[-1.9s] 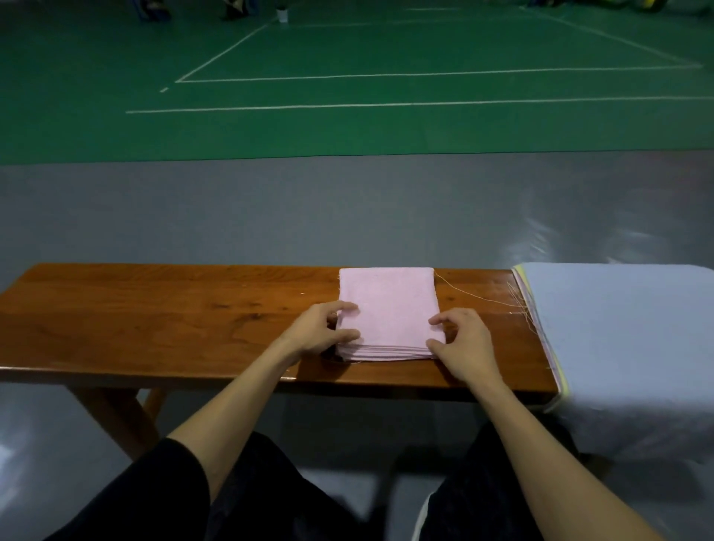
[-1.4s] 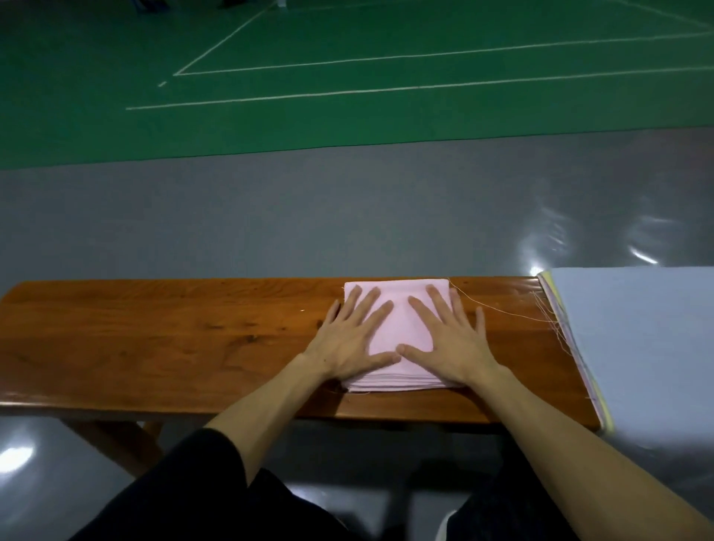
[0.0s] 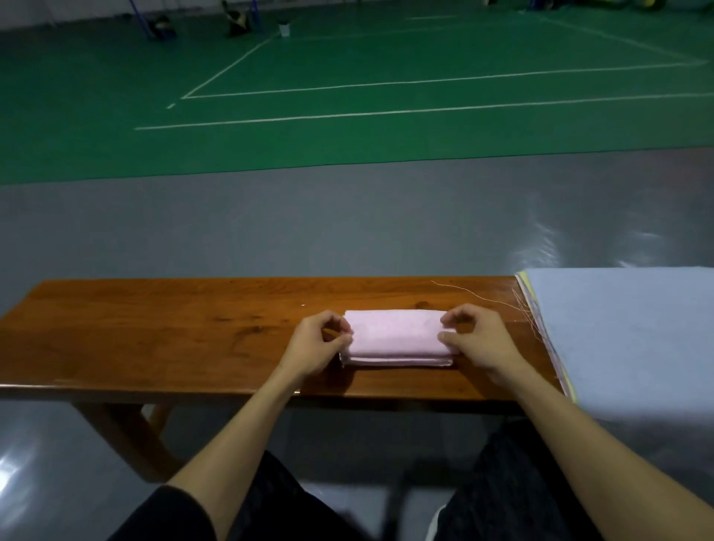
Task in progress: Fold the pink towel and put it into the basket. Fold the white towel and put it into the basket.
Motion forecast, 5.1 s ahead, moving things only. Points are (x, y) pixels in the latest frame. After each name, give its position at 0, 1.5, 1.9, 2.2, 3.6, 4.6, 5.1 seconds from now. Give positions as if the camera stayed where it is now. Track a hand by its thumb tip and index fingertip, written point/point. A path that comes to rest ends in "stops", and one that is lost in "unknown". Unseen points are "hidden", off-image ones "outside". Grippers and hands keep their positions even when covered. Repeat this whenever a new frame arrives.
pink towel: (398, 337) (273, 371) outside outside outside outside hidden
left hand: (351, 334)/(350, 330) (260, 377)/(232, 344) outside outside outside outside (422, 366)/(399, 331)
right hand: (439, 336)/(441, 322) (313, 366)/(323, 321) outside outside outside outside (488, 354)/(498, 325)

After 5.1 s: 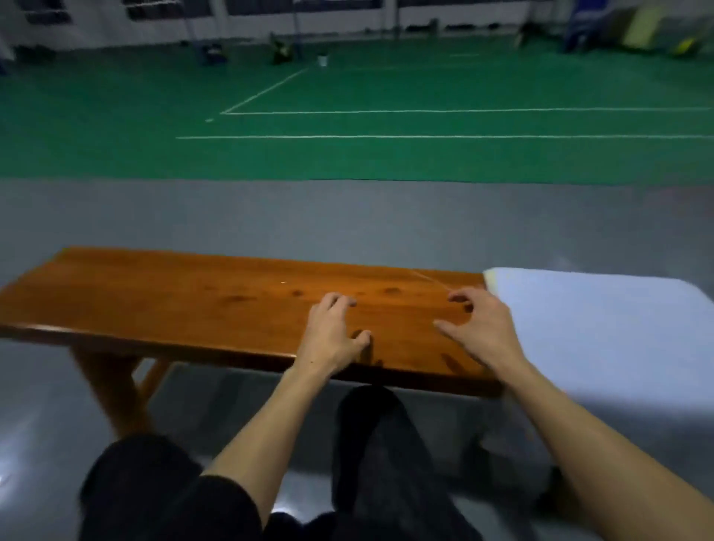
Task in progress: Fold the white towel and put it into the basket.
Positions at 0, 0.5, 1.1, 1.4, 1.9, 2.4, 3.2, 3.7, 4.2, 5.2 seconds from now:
white towel: (614, 344) (614, 344) (602, 358) (605, 353) (584, 358) (438, 335) (357, 318) (357, 322) (359, 303) (388, 296)
left hand: (371, 326)/(356, 296) (520, 320)/(511, 305) (517, 313)/(515, 300) (524, 318)/(533, 302) (471, 295)/(478, 274) (334, 302)/(353, 284) (266, 299)/(281, 287) (262, 285)/(271, 274) (256, 223)/(257, 208) (288, 204)/(294, 199)
right hand: (431, 322)/(445, 298) (693, 356)/outside outside outside (696, 300)/(699, 282) (516, 288)/(516, 278) (448, 317)/(444, 303) (460, 300)/(460, 285) (480, 246)/(485, 223) (513, 229)/(515, 207)

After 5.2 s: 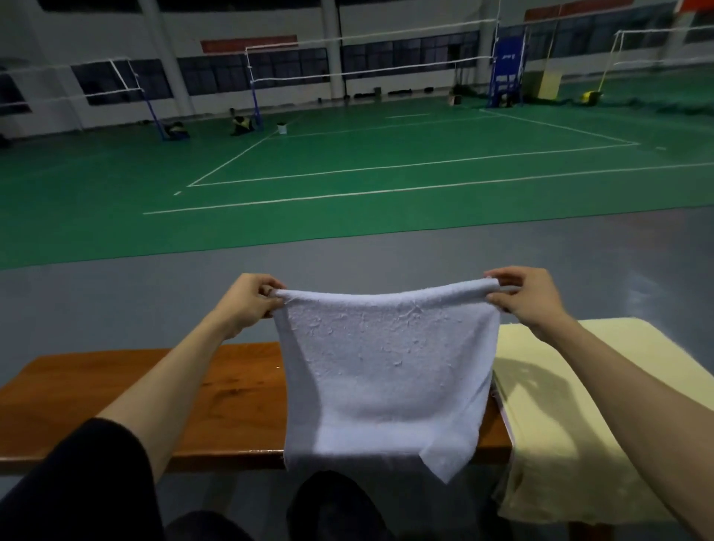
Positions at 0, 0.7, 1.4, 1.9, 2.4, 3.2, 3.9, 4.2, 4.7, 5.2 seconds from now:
white towel: (385, 374) (375, 376) (366, 284) (365, 250) (361, 333) (355, 386) (358, 435) (354, 411) (359, 406) (359, 407)
left hand: (280, 301)/(285, 294) (287, 313)/(286, 314) (290, 229)/(291, 244) (291, 227)/(289, 226) (276, 329)/(273, 337) (265, 424)/(262, 416) (255, 524)/(266, 430) (254, 474)/(259, 432) (277, 394)/(277, 382) (272, 400)/(272, 377)
right hand: (488, 300)/(486, 280) (461, 314)/(460, 304) (449, 224)/(444, 227) (434, 226)/(438, 225) (441, 324)/(445, 325) (443, 409)/(450, 397) (464, 520)/(452, 424) (453, 432)/(461, 405) (440, 388)/(445, 366) (438, 389)/(447, 372)

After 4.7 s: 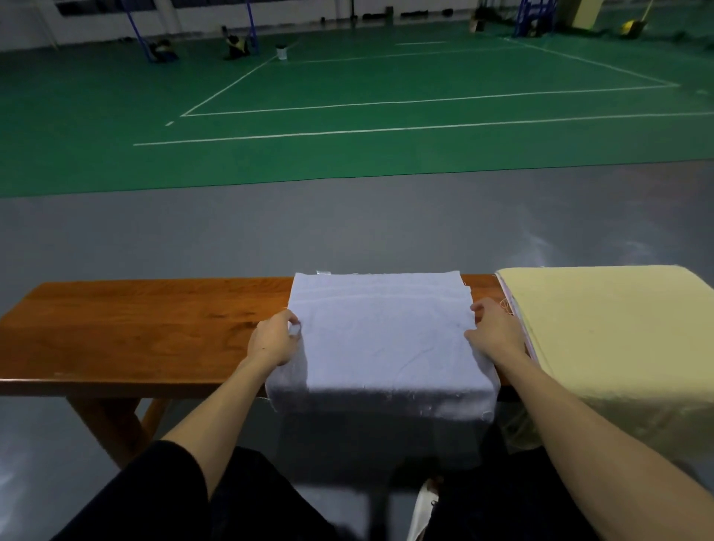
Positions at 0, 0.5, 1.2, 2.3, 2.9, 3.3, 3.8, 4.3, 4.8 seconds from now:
white towel: (383, 344) (382, 344) (384, 342) (384, 349) (382, 349) (383, 349) (384, 350) (382, 354) (379, 393)
left hand: (297, 329)/(295, 317) (291, 334)/(290, 312) (302, 274)/(300, 269) (285, 298)/(292, 296) (295, 287)/(293, 285) (298, 289)/(297, 288) (297, 291)/(300, 287) (289, 298)/(287, 299) (249, 339)/(268, 344)
right hand: (468, 329)/(474, 307) (466, 329)/(476, 313) (453, 271)/(459, 267) (489, 293)/(479, 294) (467, 284)/(465, 282) (467, 285)/(469, 280) (469, 288)/(465, 282) (483, 294)/(481, 290) (497, 333)/(486, 334)

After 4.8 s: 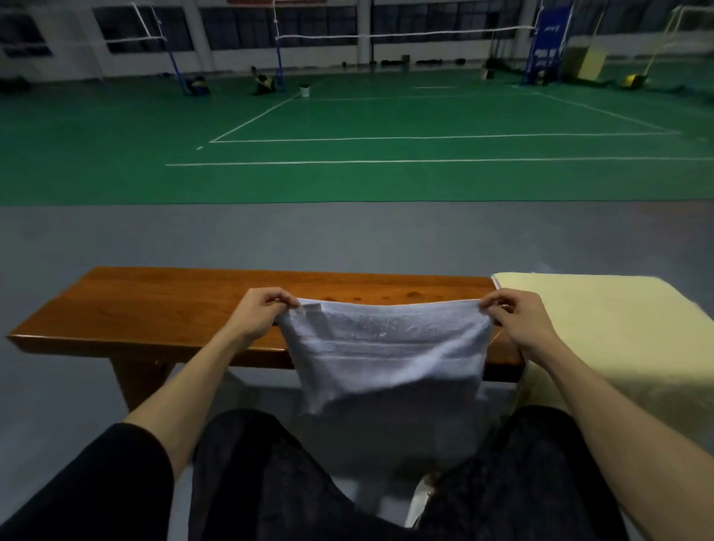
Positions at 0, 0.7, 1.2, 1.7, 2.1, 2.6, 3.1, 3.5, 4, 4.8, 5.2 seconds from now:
white towel: (388, 354) (390, 340) (388, 334) (385, 323) (384, 322) (384, 320) (381, 312) (379, 228) (378, 307) stops
left hand: (283, 304)/(298, 308) (306, 279)/(317, 283) (317, 262)/(323, 264) (315, 298)/(311, 289) (307, 296)/(309, 284) (304, 303)/(314, 289) (305, 279)/(309, 261) (292, 220)/(294, 197) (297, 314)/(297, 301) (308, 288)/(313, 283) (306, 286)/(311, 283)
right hand: (489, 310)/(479, 308) (472, 285)/(467, 282) (446, 264)/(444, 265) (450, 301)/(458, 283) (454, 297)/(455, 280) (454, 303)/(450, 292) (458, 284)/(456, 269) (471, 225)/(472, 206) (463, 312)/(466, 303) (449, 288)/(448, 284) (450, 283)/(449, 281)

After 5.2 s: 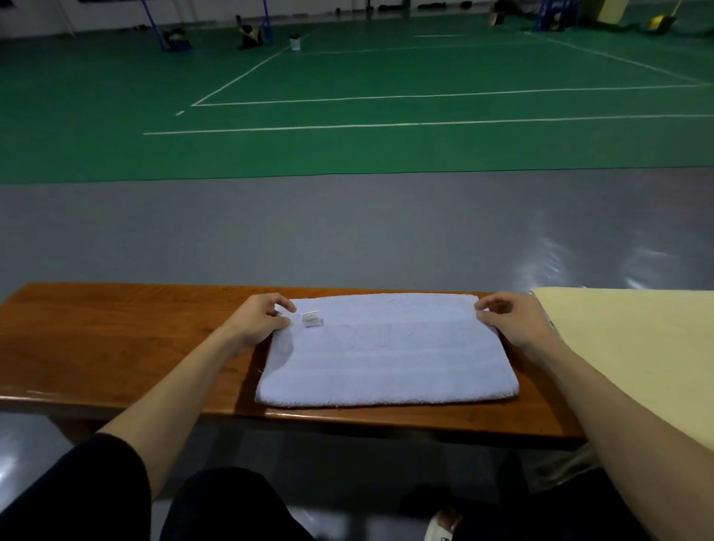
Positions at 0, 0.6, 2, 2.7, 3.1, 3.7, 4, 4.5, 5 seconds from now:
white towel: (386, 350) (385, 337) (406, 361) (414, 364) (346, 363) (341, 343) (415, 340) stops
left hand: (286, 318)/(293, 313) (282, 290)/(291, 294) (468, 312)/(477, 312) (464, 304)/(475, 304) (384, 293)/(389, 289) (286, 327)/(298, 305) (376, 353)/(382, 341) (388, 337)/(379, 312) (409, 329)/(404, 299)
right hand: (478, 312)/(476, 309) (472, 292)/(470, 290) (495, 386)/(515, 390) (506, 383)/(519, 377) (405, 370)/(417, 362) (333, 385)/(333, 384) (464, 353)/(465, 346) (463, 343)/(473, 324) (427, 334)/(435, 299)

